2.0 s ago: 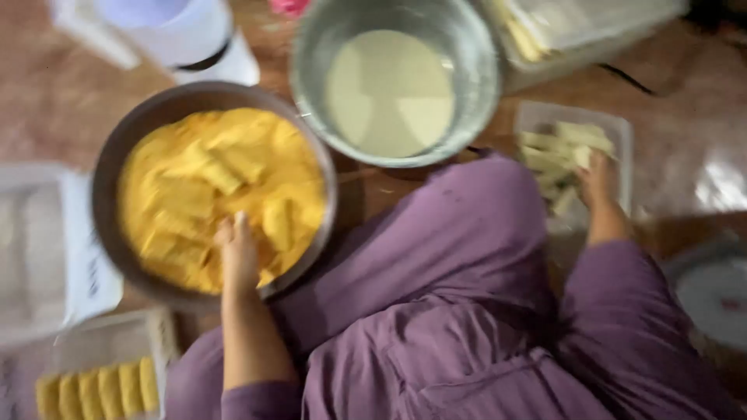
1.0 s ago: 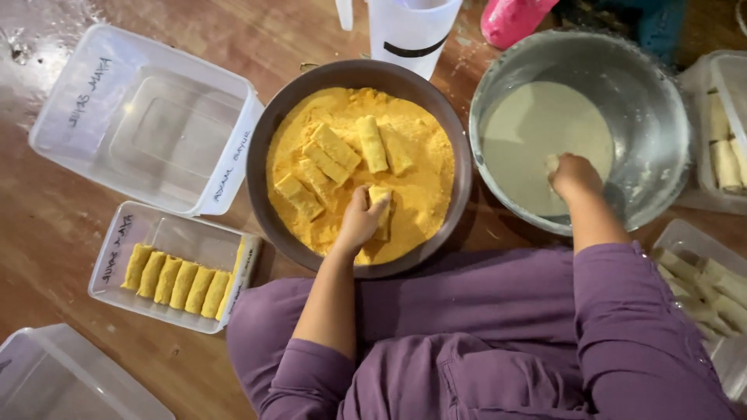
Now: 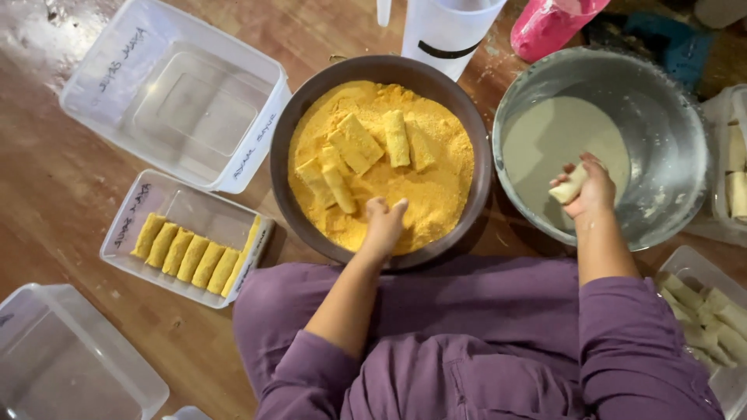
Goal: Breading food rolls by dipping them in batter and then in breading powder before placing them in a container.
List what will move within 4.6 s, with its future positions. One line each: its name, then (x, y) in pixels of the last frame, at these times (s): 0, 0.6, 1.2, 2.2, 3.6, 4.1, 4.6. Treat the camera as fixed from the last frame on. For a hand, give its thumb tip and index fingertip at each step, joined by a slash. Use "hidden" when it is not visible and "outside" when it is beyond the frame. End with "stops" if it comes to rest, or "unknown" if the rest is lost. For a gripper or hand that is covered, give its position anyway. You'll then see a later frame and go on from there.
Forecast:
food roll: (570, 184) (572, 181) (417, 209) (360, 137) stops
food roll: hidden hidden hidden hidden (577, 169) (594, 161) (451, 209)
left hand: (402, 199)/(388, 203) (381, 179)/(377, 164) (398, 196)/(400, 193) (398, 199)/(394, 174) (406, 176)/(402, 159) (430, 218)/(430, 204) (404, 197)/(396, 196)
right hand: (581, 163)/(584, 155) (568, 180)/(577, 179) (436, 197)/(431, 191) (681, 356)/(679, 337) (578, 157)/(563, 159) (585, 150)/(594, 143) (454, 215)/(449, 197)

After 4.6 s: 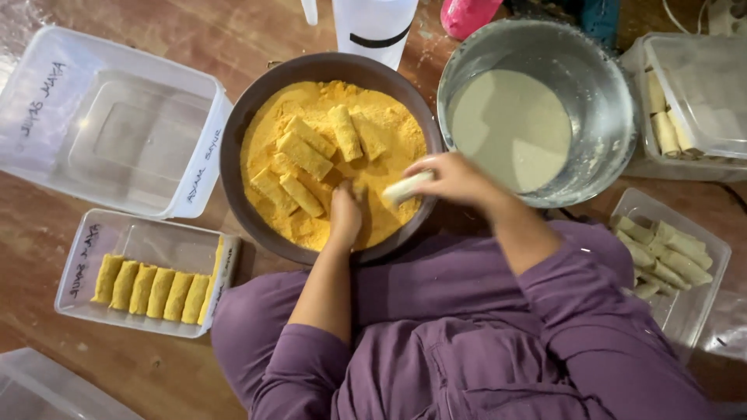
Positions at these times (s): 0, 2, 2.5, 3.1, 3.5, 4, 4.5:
food roll: (409, 187) (366, 205) (367, 193) (279, 167) (290, 169) stops
food roll: hidden (676, 295) (551, 139) (528, 134) (530, 138) (539, 118) (536, 120)
left hand: (364, 185)/(357, 185) (368, 175)/(375, 172) (384, 194)/(369, 197) (313, 159)/(273, 156) (319, 157)/(287, 142) (398, 191)/(399, 178) (400, 195)/(401, 182)
right hand: (412, 192)/(406, 176) (697, 293)/(681, 290) (547, 144)/(555, 133) (522, 121)/(519, 121) (515, 133)/(517, 133) (546, 102)/(541, 95) (527, 116)/(543, 93)

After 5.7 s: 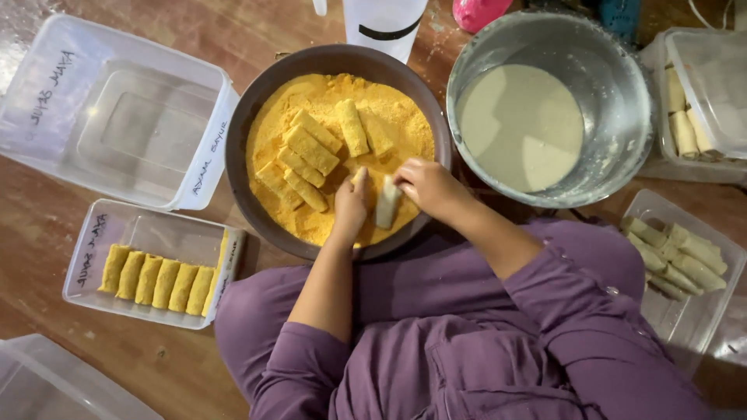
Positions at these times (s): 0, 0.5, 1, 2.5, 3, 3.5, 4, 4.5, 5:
food roll: (386, 202) (358, 176) (366, 185) (317, 117) (322, 98) stops
food roll: hidden hidden hidden (526, 124) (541, 116) (403, 201) (390, 194) (377, 186) (378, 190)
left hand: (369, 172)/(366, 188) (395, 183)/(372, 172) (363, 168)/(365, 169) (355, 167)/(342, 147) (388, 200)/(370, 183) (384, 175)/(383, 185) (387, 184)/(376, 185) (375, 182)/(362, 170) (389, 188)/(378, 186)
right hand: (403, 188)/(396, 182) (707, 203)/(711, 199) (644, 253)/(645, 252) (509, 112)/(510, 116) (536, 126)/(547, 96) (418, 183)/(420, 177) (674, 235)/(673, 224) (649, 238)/(661, 226) (580, 121)/(582, 118)

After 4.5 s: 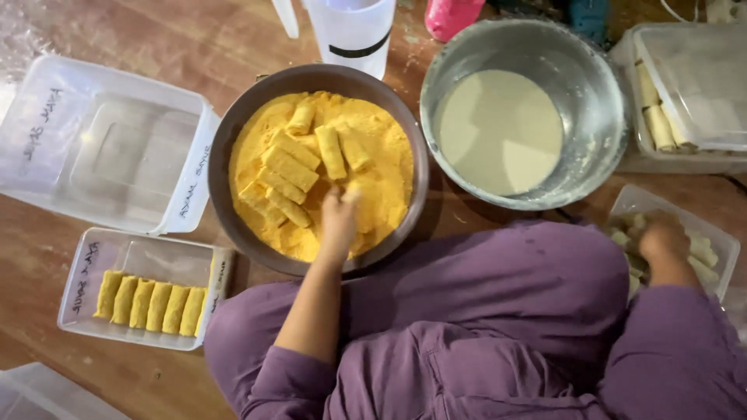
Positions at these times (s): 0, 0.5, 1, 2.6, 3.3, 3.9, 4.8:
food roll: (357, 198) (358, 202) (320, 162) (308, 148) stops
food roll: hidden (550, 132) (485, 150) (398, 207) (363, 209) (355, 206) (252, 186)
food roll: hidden hidden hidden hidden hidden (641, 143) (511, 125)
left hand: (352, 195)/(341, 184) (366, 201)/(357, 199) (323, 169)/(308, 148) (399, 219)/(381, 207) (335, 192)/(345, 183) (367, 202)/(350, 209) (274, 188)/(236, 187)
right hand: (633, 233)/(644, 221) (551, 124)/(554, 120) (478, 137)/(480, 133) (508, 173)/(513, 163) (618, 237)/(620, 235) (641, 142)/(657, 134) (503, 116)/(496, 116)

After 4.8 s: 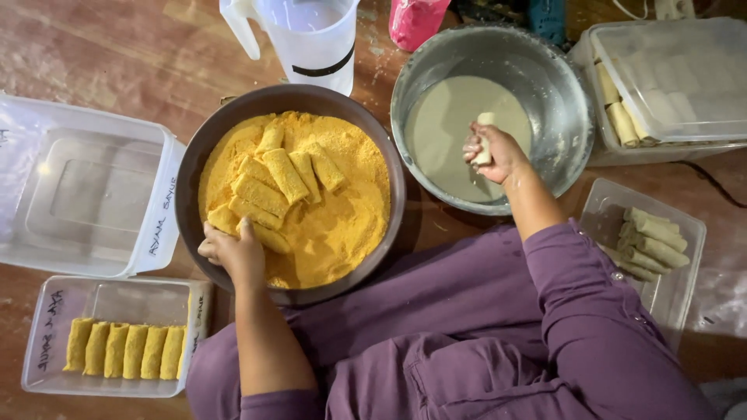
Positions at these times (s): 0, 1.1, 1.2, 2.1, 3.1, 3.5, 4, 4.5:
food roll: (226, 222) (225, 246) stops
food roll: (483, 138) (369, 228) (356, 229) (341, 225) (299, 208) (288, 174) stops
food roll: hidden hidden hidden (609, 250) (485, 160) (478, 147) (511, 137) (346, 241)
left hand: (250, 222)/(209, 225) (329, 224)/(325, 217) (321, 218)/(329, 216) (326, 225)/(327, 207) (306, 225)/(294, 209) (291, 204)/(232, 194) (370, 233)/(355, 213) (330, 216)/(339, 214)
right hand: (475, 130)/(468, 129) (368, 226)/(364, 215) (364, 219)/(364, 212) (598, 269)/(598, 263) (481, 162)/(487, 148) (468, 130)/(467, 136) (502, 149)/(517, 140) (363, 225)/(358, 219)

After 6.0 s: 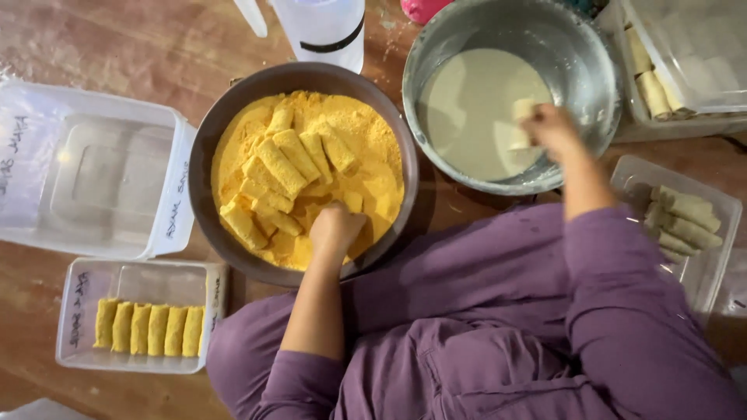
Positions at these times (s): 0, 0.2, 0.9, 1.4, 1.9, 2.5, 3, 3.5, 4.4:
food roll: (353, 205) (353, 203) (234, 198) (243, 211) stops
food roll: (524, 123) (497, 142) (505, 106) (474, 118) (376, 199) (356, 206) (368, 212) (342, 202) (254, 257)
food roll: hidden hidden hidden hidden hidden hidden (710, 203) (498, 129) (512, 112)
left hand: (365, 223)/(344, 222) (360, 223)/(342, 211) (257, 201)/(210, 190) (374, 214)/(358, 194) (375, 195)/(365, 202) (341, 204)/(332, 202) (377, 220)/(362, 205) (348, 220)/(334, 194) (380, 231)/(370, 208)
right hand: (527, 124)/(533, 114) (494, 145)/(499, 131) (485, 110)/(497, 96) (475, 136)/(473, 104) (417, 180)/(415, 173) (684, 239)/(692, 226) (712, 197)/(730, 198) (501, 136)/(505, 118) (496, 110)/(509, 86)

